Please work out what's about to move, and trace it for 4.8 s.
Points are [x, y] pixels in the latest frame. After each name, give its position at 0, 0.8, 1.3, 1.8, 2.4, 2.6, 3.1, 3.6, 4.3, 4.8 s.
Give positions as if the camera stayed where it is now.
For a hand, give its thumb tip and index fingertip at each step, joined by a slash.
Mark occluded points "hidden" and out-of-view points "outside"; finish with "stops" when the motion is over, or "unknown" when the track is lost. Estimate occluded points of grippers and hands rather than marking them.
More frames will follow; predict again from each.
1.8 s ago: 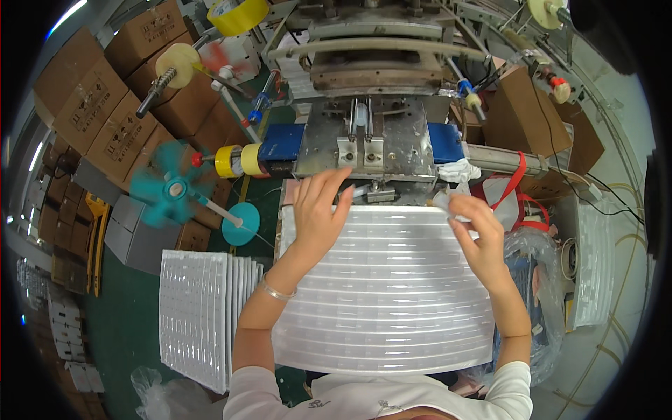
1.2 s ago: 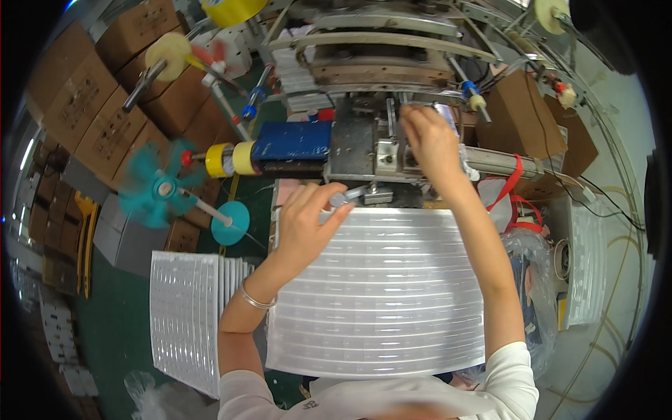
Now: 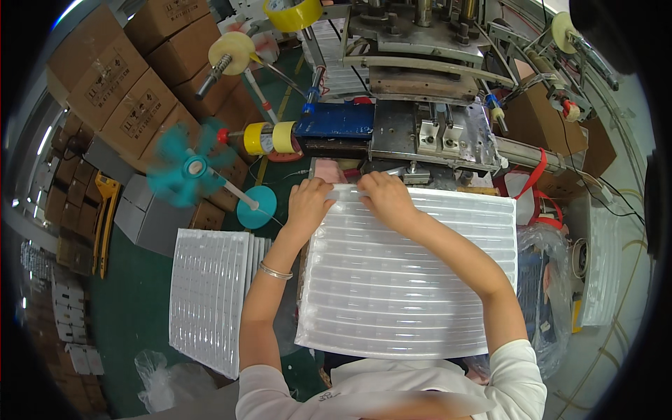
small translucent plastic cap: [441, 112] [416, 135] [400, 149] [357, 182] hidden hidden hidden hidden hidden hidden
small translucent plastic cap: hidden [458, 159] [441, 102] [437, 104] [437, 104] [437, 104] [437, 104] [420, 140] [387, 199] hidden
small translucent plastic cap: hidden hidden hidden hidden [395, 190] [425, 196] [477, 236] [456, 174] [436, 101] [434, 108]
left hand: [330, 204]/[330, 184] [388, 172]/[386, 150] [393, 169]/[391, 151] [351, 194]/[349, 183] [448, 295]/[468, 276] outside [483, 386]/[491, 379] [386, 189]/[389, 174] [395, 209]/[394, 191] [368, 200]/[369, 188]
right hand: [364, 198]/[364, 187] [463, 175]/[464, 158] [439, 118]/[438, 105] [397, 185]/[393, 167] [399, 201]/[405, 189] [427, 208]/[433, 195] [479, 243]/[479, 233] [467, 188]/[470, 170] [438, 112]/[440, 103] [401, 204]/[398, 190]

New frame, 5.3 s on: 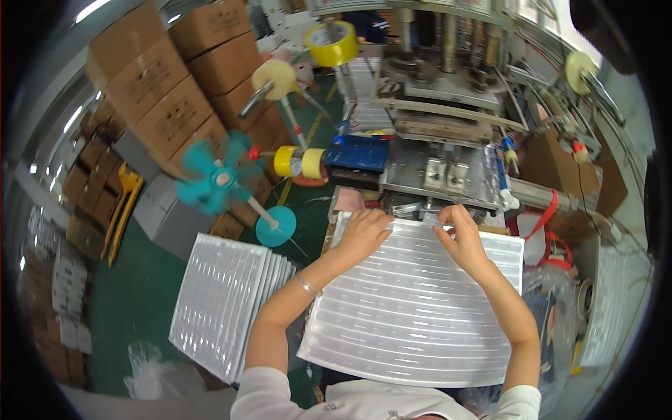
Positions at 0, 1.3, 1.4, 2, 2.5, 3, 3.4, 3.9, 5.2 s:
small translucent plastic cap: hidden [428, 152] [410, 178] [387, 220] hidden hidden hidden hidden hidden
small translucent plastic cap: [433, 219] [466, 149] [466, 149] [466, 149] [459, 143] [453, 137] [333, 195] [323, 240] [403, 215]
small translucent plastic cap: hidden hidden hidden [451, 225] [467, 222] [503, 176] [466, 141] [446, 138] [446, 138]
left hand: [388, 233]/[391, 219] [434, 168]/[432, 151] [420, 185]/[416, 168] [390, 225]/[392, 208] [355, 219]/[339, 202] [465, 158]/[462, 142] [344, 203]/[340, 201] [327, 243]/[328, 249] [404, 209]/[408, 193]
right hand: [437, 229]/[443, 221] [471, 163]/[476, 155] [475, 195]/[481, 182] [443, 235]/[450, 223] [467, 229]/[465, 217] [497, 191]/[502, 181] [462, 154]/[464, 143] [461, 223]/[461, 214] [475, 240]/[474, 226]

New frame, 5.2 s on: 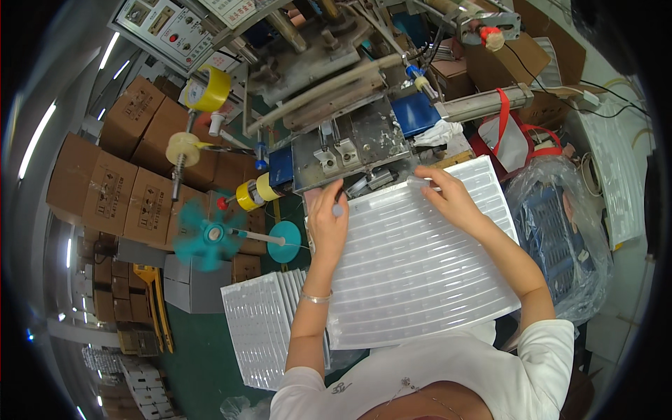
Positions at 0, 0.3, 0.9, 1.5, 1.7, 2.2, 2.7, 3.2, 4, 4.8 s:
small translucent plastic cap: [327, 130] [354, 134] [373, 199] [393, 196] hidden hidden hidden hidden hidden hidden
small translucent plastic cap: [418, 183] [401, 135] [365, 117] [365, 117] [364, 121] [360, 130] [356, 139] [367, 206] hidden hidden
small translucent plastic cap: hidden hidden hidden hidden [436, 166] [426, 162] [359, 124] [352, 123] [352, 123] [343, 116]
left hand: [345, 197]/[341, 182] [367, 132]/[355, 116] [378, 203]/[374, 190] [404, 202]/[389, 189] [403, 202]/[397, 189] [373, 204]/[366, 186] [366, 144]/[357, 132] [381, 208]/[374, 199] [370, 225]/[373, 215] [368, 129]/[354, 121]
right hand: [425, 189]/[418, 176] [405, 147]/[405, 131] [376, 125]/[377, 111] [426, 192]/[420, 185] [435, 174]/[436, 162] [435, 174]/[431, 160] [377, 130]/[374, 117] [406, 157]/[398, 146] [441, 191]/[424, 184] [416, 140]/[410, 123]

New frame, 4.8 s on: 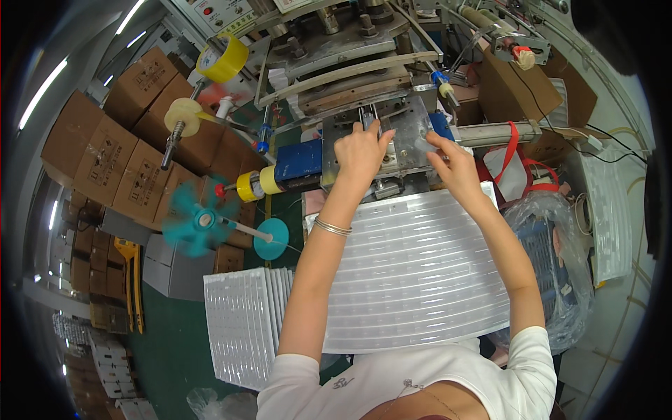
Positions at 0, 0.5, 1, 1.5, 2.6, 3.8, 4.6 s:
small translucent plastic cap: [423, 144] [388, 117] [387, 124] [387, 124] [382, 146] [372, 207] hidden
small translucent plastic cap: hidden hidden hidden [463, 173] [392, 131] [383, 130] [366, 121]
left hand: [387, 136]/[374, 126] [387, 156]/[384, 138] [423, 212]/[427, 206] [437, 203]/[440, 191] [387, 149]/[383, 134] [376, 208]/[378, 202] [386, 132]/[370, 125]
right hand: [432, 154]/[429, 137] [391, 132]/[389, 121] [445, 190]/[440, 181] [461, 180]/[462, 169] [403, 140]/[403, 125] [469, 197]/[462, 189] [437, 160]/[435, 146]

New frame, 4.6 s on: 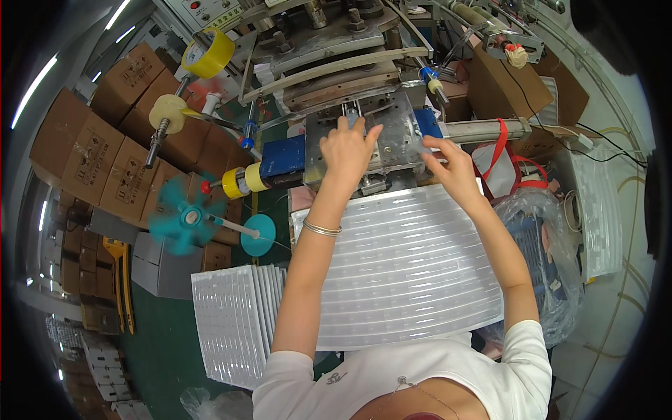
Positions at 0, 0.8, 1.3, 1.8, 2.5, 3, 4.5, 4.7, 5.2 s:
small translucent plastic cap: [426, 148] [375, 120] [375, 120] [371, 134] [363, 156] hidden hidden hidden hidden
small translucent plastic cap: hidden hidden hidden [481, 159] [375, 123] [372, 116] hidden [345, 121] [321, 206]
small translucent plastic cap: hidden hidden hidden hidden hidden hidden [376, 201] [410, 154] [378, 116]
left hand: [372, 130]/[357, 123] [437, 197]/[437, 187] [446, 196]/[445, 184] [434, 201]/[436, 186] [373, 165]/[366, 151] [432, 205]/[426, 192] [332, 201]/[324, 186] [364, 137]/[353, 120] [333, 207]/[325, 197]
right hand: [424, 158]/[423, 144] [449, 143]/[450, 137] [475, 184]/[472, 176] [481, 168]/[479, 158] [376, 137]/[376, 123] [405, 149]/[408, 129] [368, 208]/[367, 195] [409, 165]/[407, 153] [379, 125]/[377, 113]

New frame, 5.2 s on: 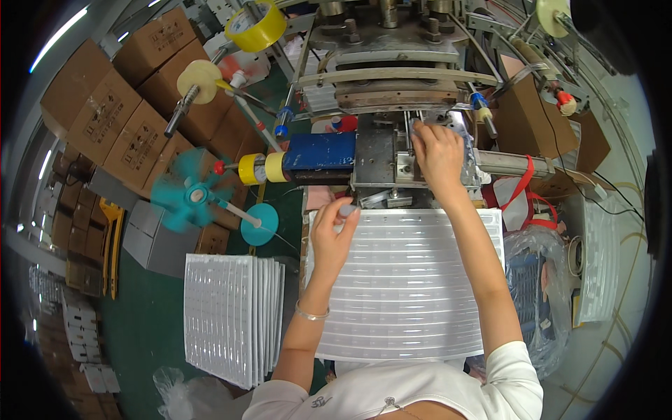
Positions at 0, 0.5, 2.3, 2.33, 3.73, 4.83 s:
small translucent plastic cap: [345, 210] [270, 253] hidden hidden hidden hidden
small translucent plastic cap: hidden hidden hidden hidden [433, 167] [414, 129]
left hand: [357, 213]/[350, 201] [262, 248]/[263, 242] [319, 234]/[317, 224] [319, 235]/[318, 226] [389, 163]/[384, 145] [307, 252]/[311, 249]
right hand: [417, 138]/[418, 126] [349, 246]/[331, 235] [410, 163]/[407, 148] [402, 178]/[396, 163] [440, 180]/[441, 164] [384, 229]/[371, 220]

